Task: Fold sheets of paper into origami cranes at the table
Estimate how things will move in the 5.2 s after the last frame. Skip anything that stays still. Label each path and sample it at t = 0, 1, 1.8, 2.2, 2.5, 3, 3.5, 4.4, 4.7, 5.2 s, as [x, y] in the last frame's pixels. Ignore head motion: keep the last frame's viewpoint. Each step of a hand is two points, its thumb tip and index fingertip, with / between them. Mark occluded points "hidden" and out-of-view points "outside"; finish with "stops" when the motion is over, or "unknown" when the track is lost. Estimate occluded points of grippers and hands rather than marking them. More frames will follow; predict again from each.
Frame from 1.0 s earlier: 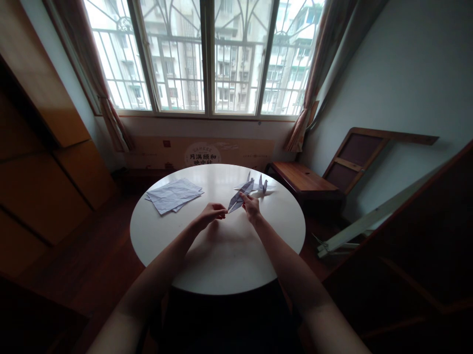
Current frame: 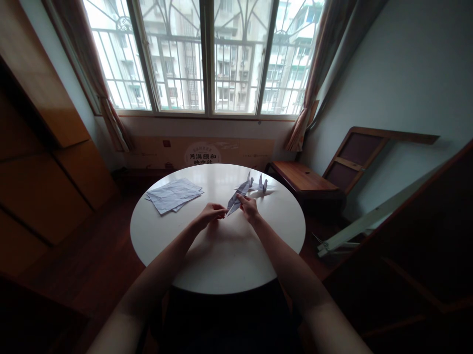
partly folded white paper crane: [236, 201] [237, 200] [228, 206] [225, 208] [225, 208] [223, 208] [223, 209] [223, 211] [223, 209] [210, 193]
left hand: [230, 211]/[228, 214] [230, 212]/[228, 215] [228, 206]/[225, 210] [227, 205]/[225, 208] [227, 206]/[225, 207] [225, 208]/[224, 208] [228, 209]/[222, 199] [226, 205]/[223, 204] [228, 207]/[221, 199] [216, 196]/[214, 193]
right hand: [236, 193]/[238, 198] [237, 193]/[238, 198] [228, 203]/[227, 208] [227, 206]/[229, 211] [227, 205]/[230, 211] [229, 200]/[232, 196] [229, 202]/[232, 199] [225, 206]/[227, 204] [226, 206]/[229, 199] [233, 195]/[228, 199]

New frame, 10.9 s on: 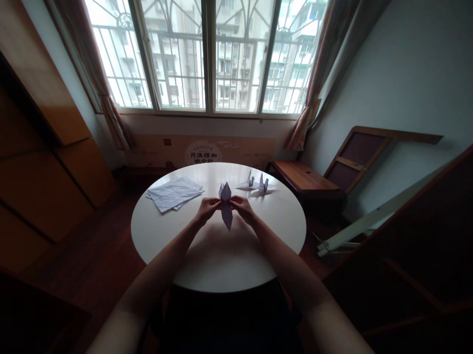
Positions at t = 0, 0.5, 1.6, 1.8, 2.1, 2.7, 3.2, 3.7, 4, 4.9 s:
partly folded white paper crane: [225, 205] [225, 207] [224, 217] [224, 216] [229, 208] [226, 207] [227, 207] [227, 206] [225, 210] [225, 212]
left hand: [226, 201]/[227, 202] [226, 203]/[224, 195] [222, 197]/[219, 203] [221, 196]/[220, 203] [228, 205]/[222, 199] [228, 205]/[223, 201] [228, 205]/[223, 206] [227, 204]/[220, 198] [227, 203]/[222, 207] [226, 200]/[217, 206]
right hand: [227, 201]/[227, 202] [226, 203]/[229, 201] [223, 210]/[227, 217] [223, 211]/[226, 216] [227, 201]/[228, 207] [228, 200]/[229, 207] [227, 202]/[229, 204] [227, 201]/[229, 204] [226, 204]/[228, 208] [221, 213]/[223, 215]

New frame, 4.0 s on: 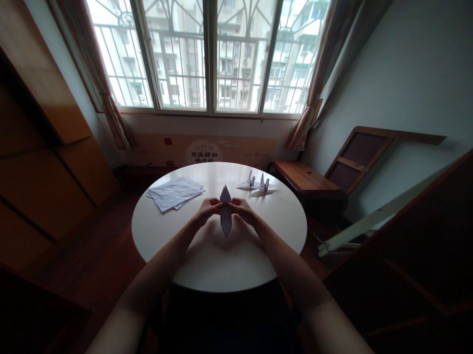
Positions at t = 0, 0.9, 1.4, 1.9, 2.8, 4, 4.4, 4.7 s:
partly folded white paper crane: [225, 209] [225, 212] [228, 208] [227, 207] [223, 206] [224, 194] [224, 194] [220, 203]
left hand: [227, 203]/[222, 206] [227, 200]/[218, 206] [228, 200]/[224, 206] [228, 200]/[224, 210] [227, 199]/[219, 205] [225, 198]/[223, 201] [228, 201]/[218, 190] [223, 199]/[219, 196]
right hand: [227, 203]/[229, 207] [222, 213]/[224, 215] [226, 209]/[222, 210] [226, 204]/[223, 211] [220, 205]/[220, 212] [228, 201]/[226, 200] [227, 200]/[230, 199] [225, 206]/[226, 203]

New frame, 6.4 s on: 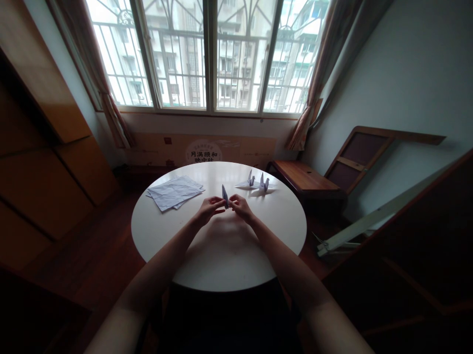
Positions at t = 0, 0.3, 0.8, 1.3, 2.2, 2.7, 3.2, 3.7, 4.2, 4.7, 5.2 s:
left hand: [227, 201]/[225, 202] [226, 200]/[225, 200] [225, 200]/[225, 200] [225, 202]/[222, 198] [226, 202]/[219, 192] [226, 203]/[220, 193] [225, 202]/[220, 192] [225, 202]/[219, 195] [221, 203]/[222, 202] [226, 206]/[226, 197] [224, 200]/[225, 197]
right hand: [225, 201]/[229, 202] [225, 201]/[227, 202] [224, 204]/[227, 201] [228, 201]/[228, 199] [227, 204]/[228, 191] [226, 204]/[228, 190] [227, 203]/[228, 191] [227, 204]/[228, 194] [227, 204]/[228, 203] [229, 201]/[229, 202] [227, 203]/[230, 194]

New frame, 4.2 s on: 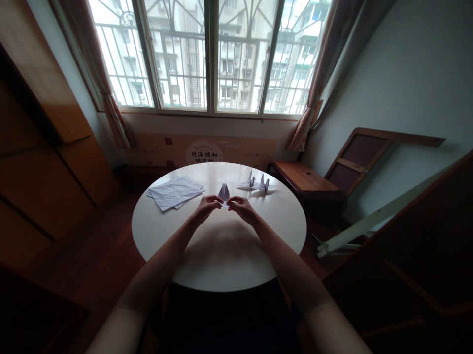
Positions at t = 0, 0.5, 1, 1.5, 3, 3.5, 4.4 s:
left hand: [221, 203]/[222, 203] [226, 207]/[226, 197] [224, 200]/[225, 197] [224, 203]/[224, 195] [227, 206]/[226, 196] [229, 210]/[229, 194] [228, 205]/[215, 185]

